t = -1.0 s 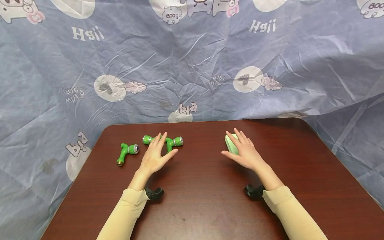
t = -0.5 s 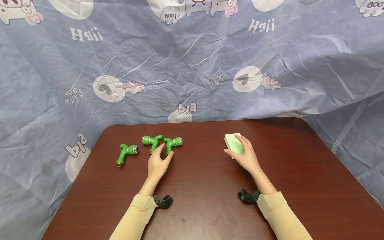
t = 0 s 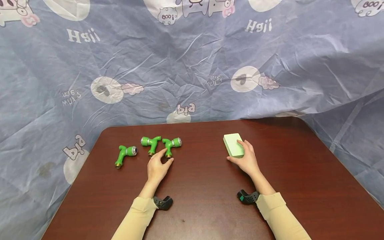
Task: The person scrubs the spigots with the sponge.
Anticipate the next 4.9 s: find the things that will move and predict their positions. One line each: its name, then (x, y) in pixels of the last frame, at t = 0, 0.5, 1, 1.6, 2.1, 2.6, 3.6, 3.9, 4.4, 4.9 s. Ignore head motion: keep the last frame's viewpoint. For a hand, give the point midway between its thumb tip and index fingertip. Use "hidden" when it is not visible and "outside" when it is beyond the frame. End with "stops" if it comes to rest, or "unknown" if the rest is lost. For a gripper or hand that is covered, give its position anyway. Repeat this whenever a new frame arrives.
green spigot: (170, 144) (170, 144) (169, 145) (177, 141) (183, 137) (187, 137) (191, 140) (192, 142) (193, 145) (183, 151)
light green sponge: (233, 145) (233, 145) (236, 144) (227, 142) (218, 136) (214, 137) (213, 140) (214, 138) (215, 141) (203, 151)
left hand: (175, 153) (172, 153) (172, 153) (177, 152) (180, 148) (181, 148) (182, 147) (183, 147) (184, 148) (188, 151)
right hand: (238, 149) (239, 149) (239, 147) (232, 145) (225, 140) (222, 142) (224, 145) (224, 144) (226, 147) (216, 156)

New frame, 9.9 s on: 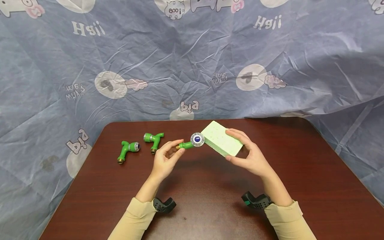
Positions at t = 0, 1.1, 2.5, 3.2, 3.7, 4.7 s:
light green sponge: (222, 139) (226, 146) (220, 150) (222, 157) (225, 151) (225, 145)
right hand: (231, 145) (237, 150) (232, 154) (233, 162) (236, 156) (238, 150)

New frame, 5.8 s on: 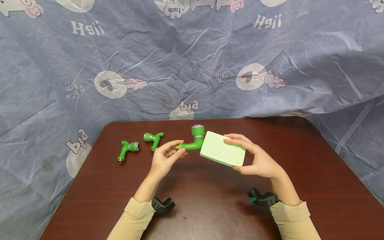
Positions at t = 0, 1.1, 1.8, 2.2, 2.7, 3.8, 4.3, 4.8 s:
green spigot: (197, 143) (196, 142) (199, 140) (200, 139) (203, 138) (200, 138) (197, 142) (196, 140)
light green sponge: (223, 150) (218, 149) (209, 159) (210, 158) (209, 158) (216, 157) (219, 156) (214, 154)
right hand: (234, 154) (227, 157) (220, 166) (223, 163) (222, 162) (230, 161) (232, 160) (227, 159)

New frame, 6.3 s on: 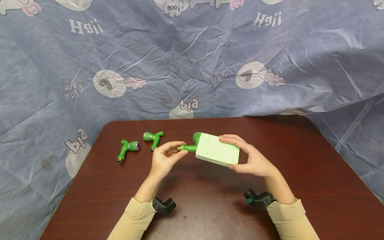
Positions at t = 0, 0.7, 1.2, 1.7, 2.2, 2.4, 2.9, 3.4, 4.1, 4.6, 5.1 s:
light green sponge: (217, 150) (226, 139) (225, 139) (224, 138) (232, 138) (234, 138) (231, 141) (222, 147) (218, 154) (218, 155) (213, 157)
right hand: (230, 153) (237, 143) (236, 143) (235, 143) (243, 143) (246, 143) (244, 147) (235, 151) (231, 158) (230, 159) (225, 161)

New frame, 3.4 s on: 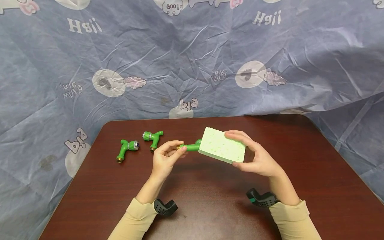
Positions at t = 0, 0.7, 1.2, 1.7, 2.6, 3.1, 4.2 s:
light green sponge: (222, 146) (218, 154) (218, 155) (213, 156) (217, 154) (213, 156) (217, 154)
right hand: (235, 150) (231, 157) (230, 159) (225, 161) (229, 158) (225, 159) (230, 157)

